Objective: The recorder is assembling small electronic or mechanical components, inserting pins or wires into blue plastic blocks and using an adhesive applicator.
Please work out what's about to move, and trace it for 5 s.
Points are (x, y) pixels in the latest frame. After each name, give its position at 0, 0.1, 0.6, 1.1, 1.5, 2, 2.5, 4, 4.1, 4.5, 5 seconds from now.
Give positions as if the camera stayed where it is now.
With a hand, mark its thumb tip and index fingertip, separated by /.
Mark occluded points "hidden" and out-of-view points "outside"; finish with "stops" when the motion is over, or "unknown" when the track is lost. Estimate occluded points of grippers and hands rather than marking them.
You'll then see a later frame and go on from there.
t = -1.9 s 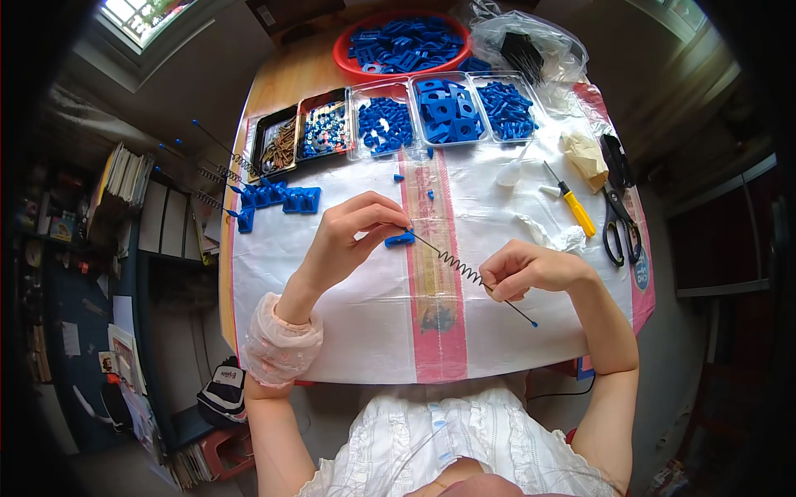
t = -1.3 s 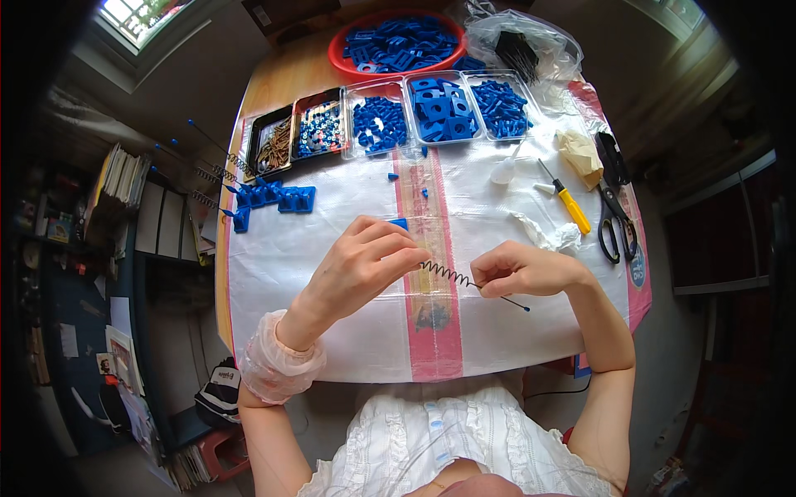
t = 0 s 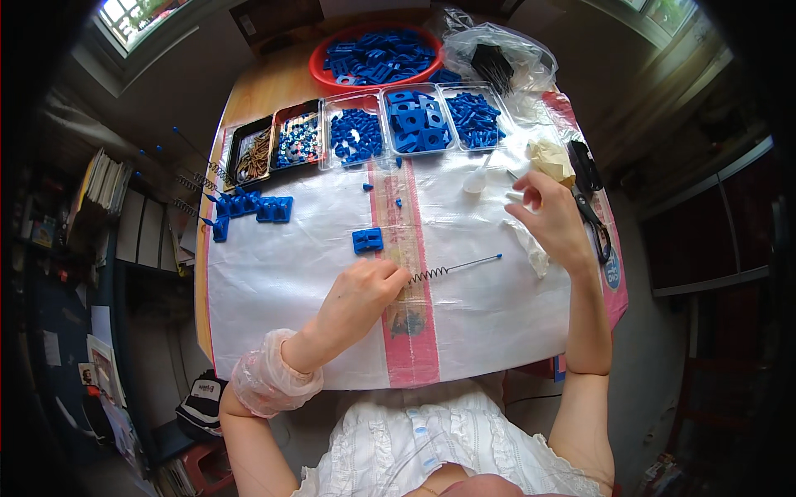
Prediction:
white glue bottle with thin nozzle: (475, 183) (475, 183) (475, 183) (477, 176) (498, 176) (473, 197) (468, 201) (453, 219) stops
left hand: (395, 290)/(402, 278) (395, 293)/(402, 279) (355, 245)/(359, 228) (363, 243)/(377, 236) (364, 241)/(378, 236) (373, 250)/(371, 224) (371, 257)/(366, 233) (375, 257)/(368, 234) unknown
right hand: (508, 210)/(517, 190) (492, 197)/(503, 170) (474, 190)/(484, 171) (477, 183)/(490, 172) (499, 177)/(503, 163) (485, 197)/(478, 190) (490, 196)/(485, 196) (473, 217)/(478, 222) stops

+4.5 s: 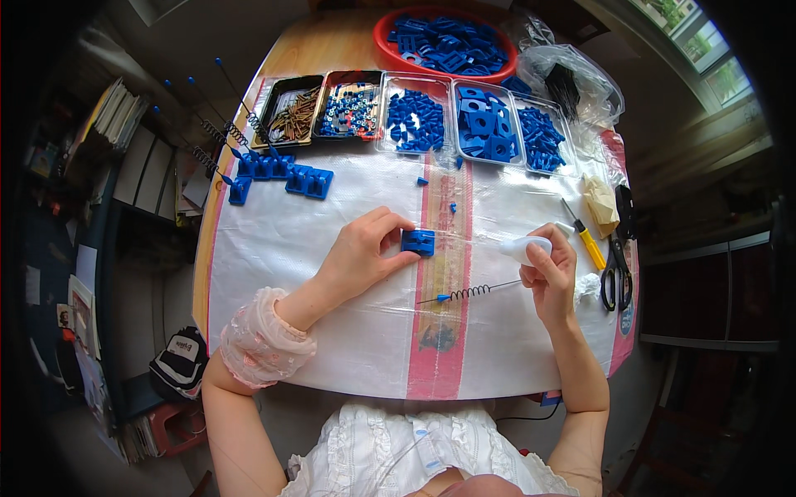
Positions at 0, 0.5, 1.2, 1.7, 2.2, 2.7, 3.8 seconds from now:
white glue bottle with thin nozzle: (530, 248) (531, 248) (539, 259) (547, 254) (542, 252) (537, 251) (532, 250)
right hand: (531, 243)/(531, 248) (532, 243)/(532, 247) (535, 259)/(541, 258) (543, 247)/(547, 254) (537, 246)/(540, 253) stops

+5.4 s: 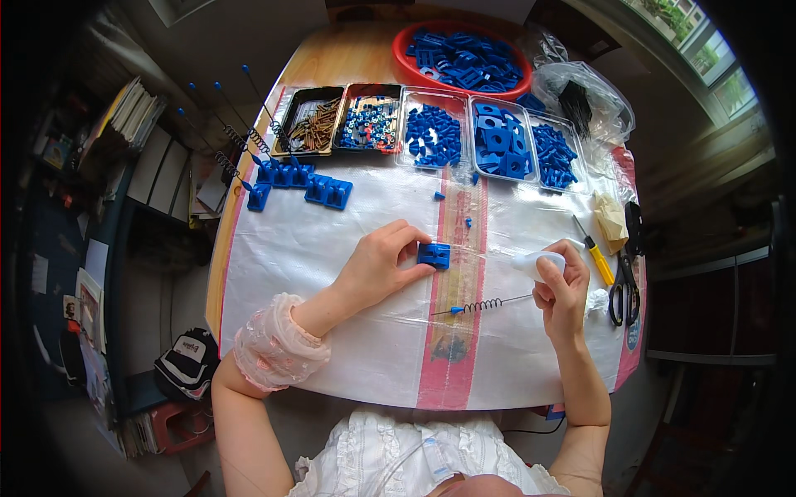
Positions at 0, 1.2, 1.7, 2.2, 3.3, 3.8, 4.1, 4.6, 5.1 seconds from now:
white glue bottle with thin nozzle: (541, 265) (543, 265) (543, 265) (543, 265) (607, 215) (573, 222) (545, 219) stops
right hand: (540, 259)/(544, 264) (541, 258)/(545, 263) (541, 259)/(545, 264) (540, 259)/(544, 264) (611, 228)/(606, 206) (559, 225)/(567, 218) (536, 226)/(549, 222) stops

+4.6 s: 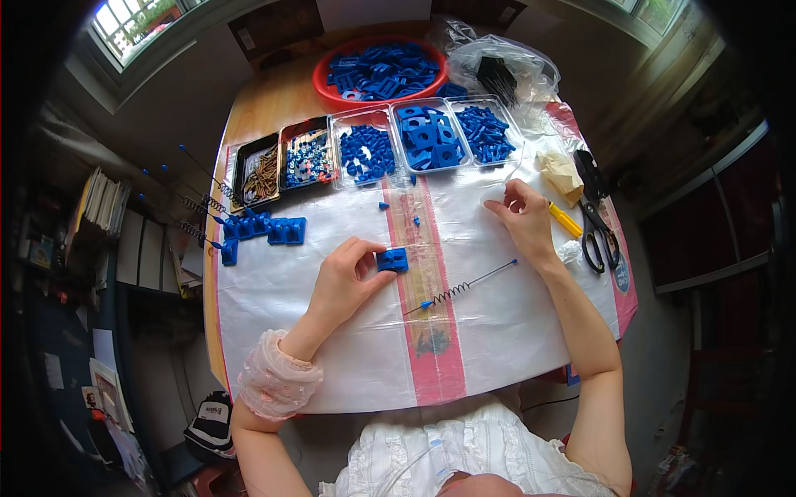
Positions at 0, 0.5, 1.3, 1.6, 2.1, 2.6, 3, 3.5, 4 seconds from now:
black coiled wire antenna with blue tip: (453, 292) (453, 292) (452, 294) (449, 296) (472, 289) (472, 273) (473, 276) (497, 244) (429, 212)
small blue plastic cone sleeve: (427, 304) (427, 304) (428, 304) (428, 304) (435, 302) (438, 293) (442, 293) (464, 266) (405, 240)
right hand: (488, 205)/(500, 195) (487, 206)/(499, 195) (451, 300)/(453, 282) (446, 307)/(450, 296) (457, 302)/(452, 292) (456, 301)/(450, 276) (452, 298)/(443, 281) (475, 266)/(469, 249) (414, 237)/(407, 220)

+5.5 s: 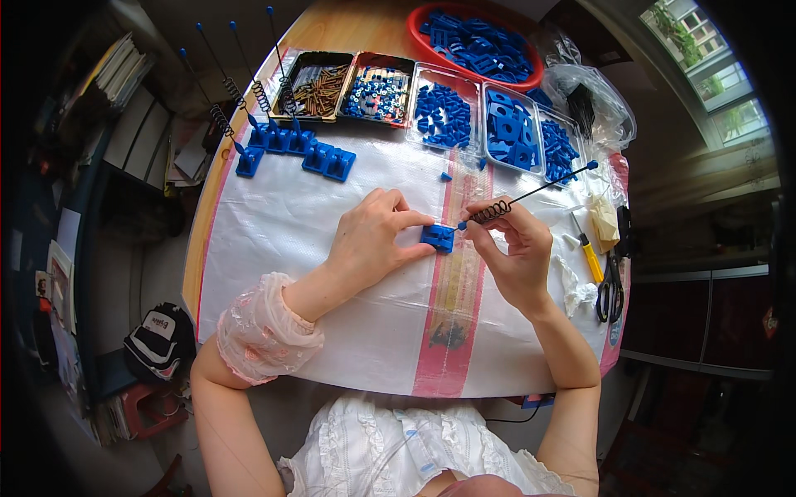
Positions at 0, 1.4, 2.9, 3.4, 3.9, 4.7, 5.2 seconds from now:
black coiled wire antenna with blue tip: (491, 212) (490, 213) (489, 214) (487, 215) (490, 210) (477, 212) (472, 211)

